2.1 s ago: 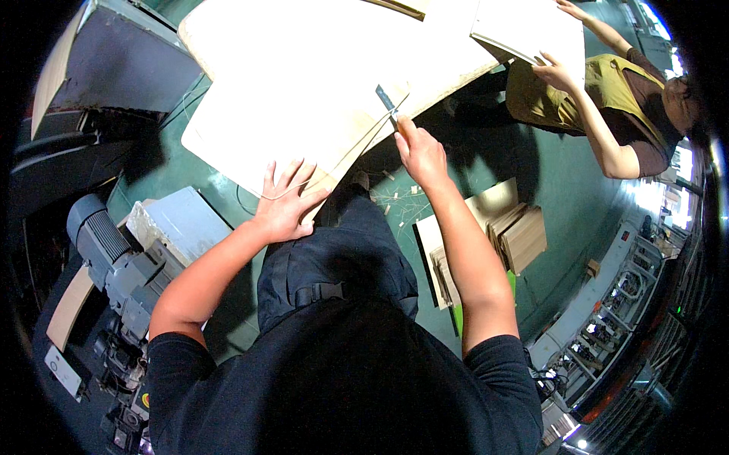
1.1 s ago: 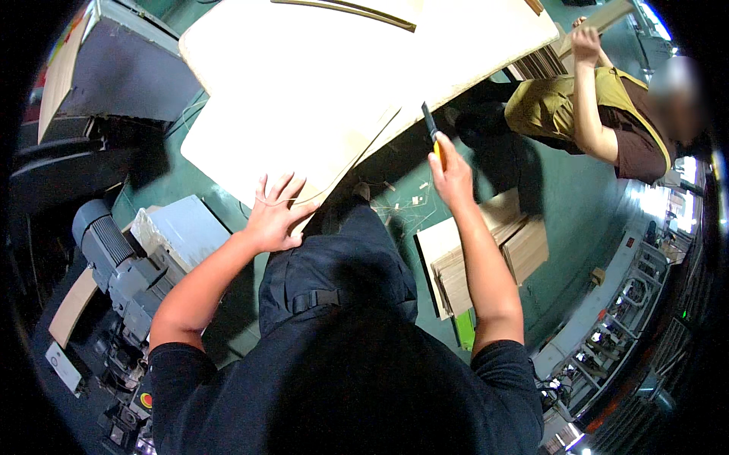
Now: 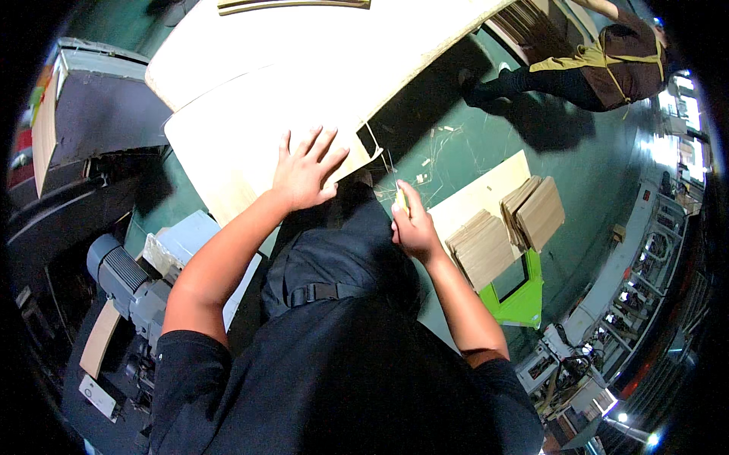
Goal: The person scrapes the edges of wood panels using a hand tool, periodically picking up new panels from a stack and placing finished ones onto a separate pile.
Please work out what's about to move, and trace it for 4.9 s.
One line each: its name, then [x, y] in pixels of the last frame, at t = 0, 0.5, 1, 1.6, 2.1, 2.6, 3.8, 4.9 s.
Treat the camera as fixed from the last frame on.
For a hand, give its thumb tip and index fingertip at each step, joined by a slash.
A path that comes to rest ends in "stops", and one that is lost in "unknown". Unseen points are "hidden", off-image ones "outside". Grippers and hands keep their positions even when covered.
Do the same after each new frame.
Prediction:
yellow-handled utility knife: [399, 192] [390, 182] [391, 184] [390, 188] [394, 192] [395, 197] [383, 195] [415, 217]
large curved light wood panel: [262, 142] [262, 142] [261, 144] [261, 141] [261, 141] [261, 140] [267, 140] [271, 129]
left hand: [332, 184]/[344, 147] [335, 186]/[350, 149] [340, 186]/[351, 152] [338, 185]/[350, 154] [339, 187]/[351, 154] [340, 188]/[351, 154] [327, 187]/[340, 159] [333, 148]/[340, 123]
right hand: [394, 207]/[398, 185] [385, 192]/[386, 173] [389, 189]/[385, 175] [388, 193]/[384, 178] [392, 196]/[388, 180] [392, 206]/[390, 187] [381, 201]/[377, 186] [407, 221]/[415, 214]

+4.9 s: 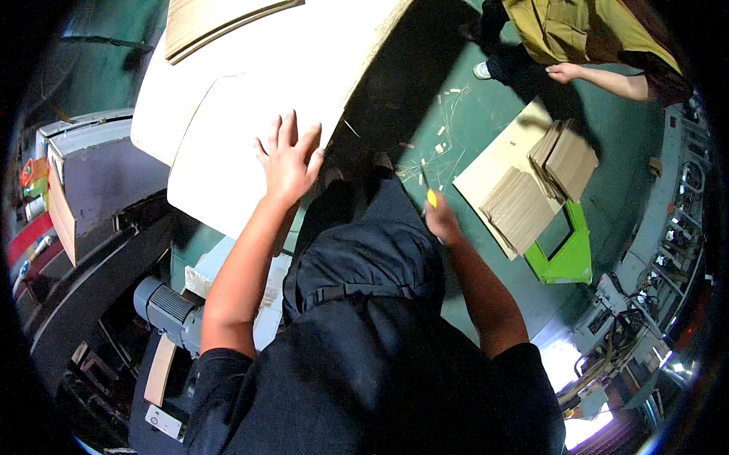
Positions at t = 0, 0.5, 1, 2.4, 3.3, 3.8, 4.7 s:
yellow-handled utility knife: [431, 195] [357, 151] [356, 153] [499, 151] [414, 115] [386, 92] [379, 148]
left hand: [318, 152]/[317, 126] [312, 188]/[304, 150] [314, 193]/[296, 150] [313, 190]/[296, 151] [238, 226]/[245, 220] [200, 198]/[205, 193] [169, 168]/[178, 164]
right hand: [423, 201]/[430, 191] [359, 165]/[366, 138] [358, 170]/[357, 144] [472, 149]/[488, 140] [393, 128]/[407, 124] [362, 95]/[375, 96] [360, 161]/[371, 156]

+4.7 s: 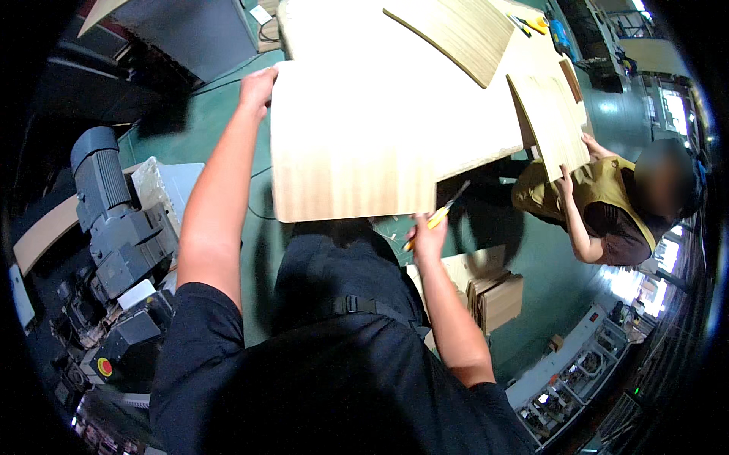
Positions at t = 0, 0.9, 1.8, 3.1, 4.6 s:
yellow-handled utility knife: [439, 215] [396, 239] [435, 213] [417, 228] [400, 229]
large curved light wood panel: [353, 142] [349, 162] [352, 136] [358, 138] [336, 139]
left hand: [276, 64]/[282, 70] [290, 84]/[280, 73] [269, 136]/[256, 126] [367, 212]/[393, 161] [320, 234]/[349, 185]
right hand: [417, 212]/[428, 215] [385, 238]/[391, 232] [415, 211]/[417, 215] [414, 249]/[418, 227] [398, 248]/[402, 227]

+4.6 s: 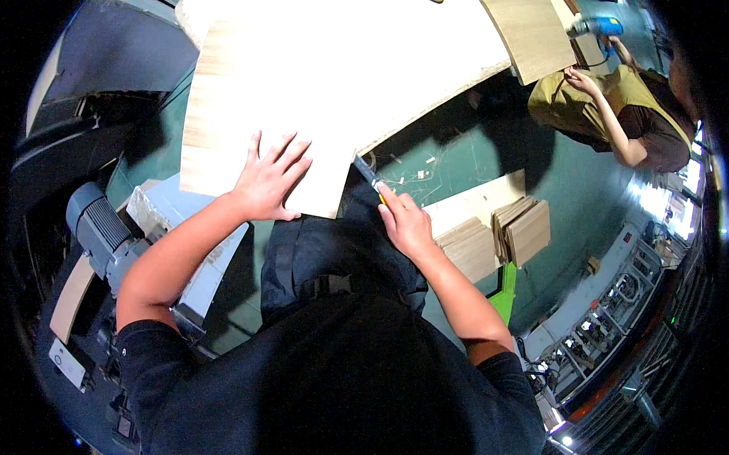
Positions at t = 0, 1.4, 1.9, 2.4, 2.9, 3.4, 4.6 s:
yellow-handled utility knife: [378, 188] [399, 102] [386, 182] [402, 136] [393, 188] [393, 164] [422, 143]
large curved light wood panel: [277, 114] [281, 113] [281, 138] [279, 139] [286, 111] stops
left hand: [291, 217]/[307, 157] [356, 163]/[338, 105] [326, 198]/[335, 147] [321, 209]/[338, 158] [319, 186]/[335, 136] [335, 177]/[341, 125] [345, 171]/[343, 122]
right hand: [381, 209]/[380, 185] [395, 123]/[400, 96] [385, 204]/[388, 178] [399, 161]/[401, 135] [393, 211]/[393, 186] [399, 186]/[396, 162] [416, 156]/[428, 130]

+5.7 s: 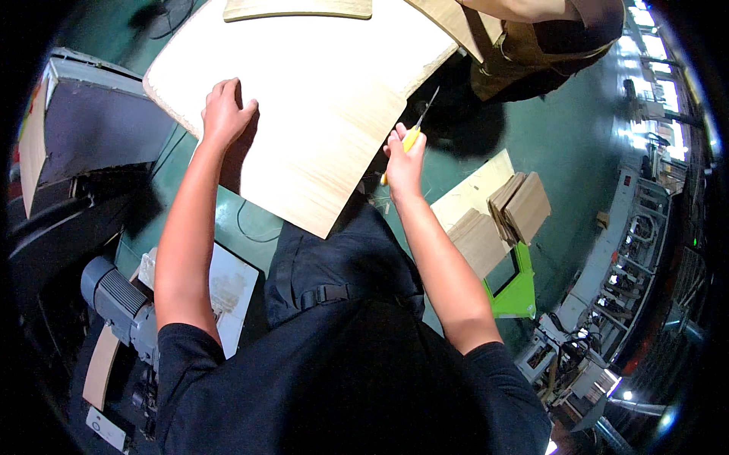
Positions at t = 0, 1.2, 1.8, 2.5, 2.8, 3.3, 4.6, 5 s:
yellow-handled utility knife: [411, 136] hidden [419, 197] [429, 194] [421, 185] [426, 187] [377, 217] [378, 190]
large curved light wood panel: [310, 127] [310, 125] [289, 127] [195, 133] [252, 60] [292, 81] [284, 115] [283, 120]
left hand: [249, 101]/[231, 79] [197, 186]/[180, 186] [274, 217]/[278, 215] [162, 268]/[141, 249] [139, 239]/[141, 174] [210, 188]/[231, 148] [323, 169]/[322, 141] [325, 170]/[324, 144]
right hand: [392, 134]/[400, 130] [426, 287]/[428, 291] [420, 206]/[428, 193] [425, 200]/[428, 193] [416, 193]/[421, 185] [422, 194]/[427, 186] [374, 236]/[378, 215] [378, 205]/[378, 184]

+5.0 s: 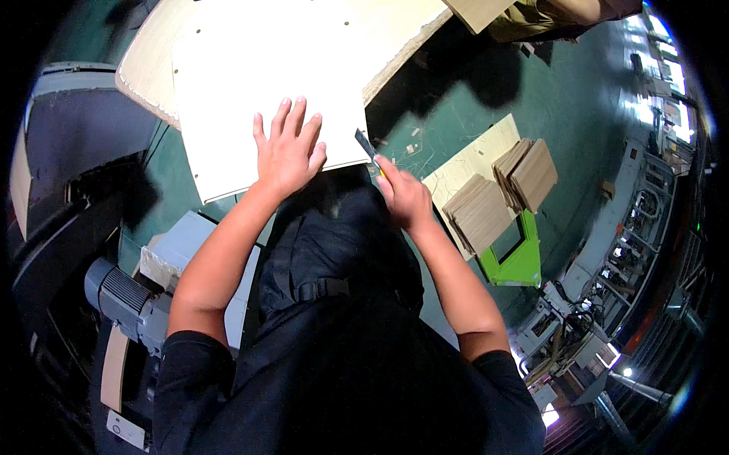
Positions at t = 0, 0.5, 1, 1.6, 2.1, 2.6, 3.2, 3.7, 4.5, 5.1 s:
yellow-handled utility knife: [378, 163] [371, 180] [358, 119] [362, 91] [362, 86] [366, 142] [379, 92] [381, 100] [377, 163] [369, 137]
large curved light wood panel: [271, 93] [267, 104] [264, 115] [262, 115] [261, 112] [259, 122] [253, 131] [258, 118] [252, 134] [255, 133]
left hand: [319, 144]/[317, 116] [307, 163]/[306, 135] [302, 179]/[302, 151] [305, 179]/[305, 151] [318, 189]/[329, 159] [301, 214]/[322, 201] [280, 228]/[297, 222] [331, 164]/[319, 114] [301, 205]/[319, 154] [302, 206]/[319, 155]
right hand: [379, 179]/[379, 156] [376, 199]/[371, 176] [363, 142]/[360, 120] [366, 110]/[365, 90] [364, 103]/[365, 82] [368, 162]/[367, 137] [383, 111]/[380, 91] [384, 121]/[382, 99] [386, 182]/[378, 161] [380, 156]/[370, 135]

